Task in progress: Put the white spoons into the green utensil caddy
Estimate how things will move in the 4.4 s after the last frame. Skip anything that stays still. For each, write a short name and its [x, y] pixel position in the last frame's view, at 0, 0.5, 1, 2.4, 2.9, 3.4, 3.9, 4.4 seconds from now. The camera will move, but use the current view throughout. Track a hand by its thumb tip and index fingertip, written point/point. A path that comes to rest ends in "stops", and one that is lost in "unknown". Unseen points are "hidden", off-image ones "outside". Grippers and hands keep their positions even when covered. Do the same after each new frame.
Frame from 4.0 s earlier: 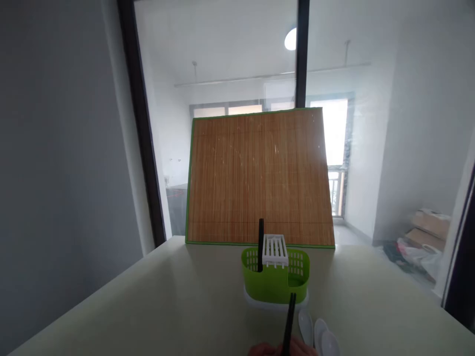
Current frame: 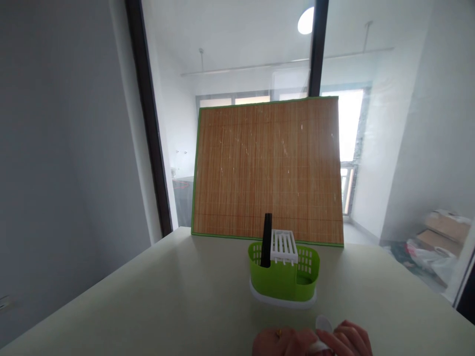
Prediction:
white soup spoon: hidden [263, 258] [257, 243] [257, 247] [257, 247] [257, 247] hidden hidden
white soup spoon: [328, 342] [328, 342] [328, 342] [322, 337] [293, 338] [259, 291] [254, 240] [258, 247]

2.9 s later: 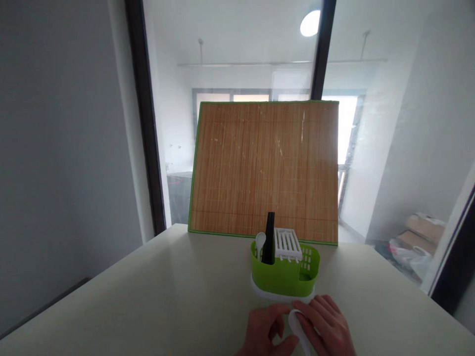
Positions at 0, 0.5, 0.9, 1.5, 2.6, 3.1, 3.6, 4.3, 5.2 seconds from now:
white soup spoon: [301, 332] [269, 288] [259, 239] [262, 245] [262, 245] [262, 245] [262, 245] hidden hidden
white soup spoon: [346, 340] [346, 340] [346, 340] [346, 340] [314, 322] [292, 326] [293, 318] [262, 242] [258, 245]
left hand: [291, 333]/[291, 314] [253, 274]/[255, 271] [252, 227]/[251, 227] [257, 239]/[255, 231] [282, 316]/[286, 311] [290, 326]/[286, 308] [288, 305]/[290, 302] [260, 228]/[259, 227] [277, 325]/[274, 336]

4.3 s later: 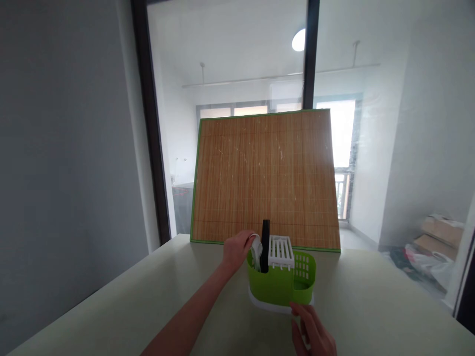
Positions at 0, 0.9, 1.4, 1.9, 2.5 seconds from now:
green utensil caddy: [281, 282] [281, 282] [281, 282] [277, 279] [321, 283]
left hand: [254, 237]/[254, 235] [274, 337]/[271, 349] [274, 330]/[270, 344] [274, 332]/[269, 344] [274, 335]/[269, 345]

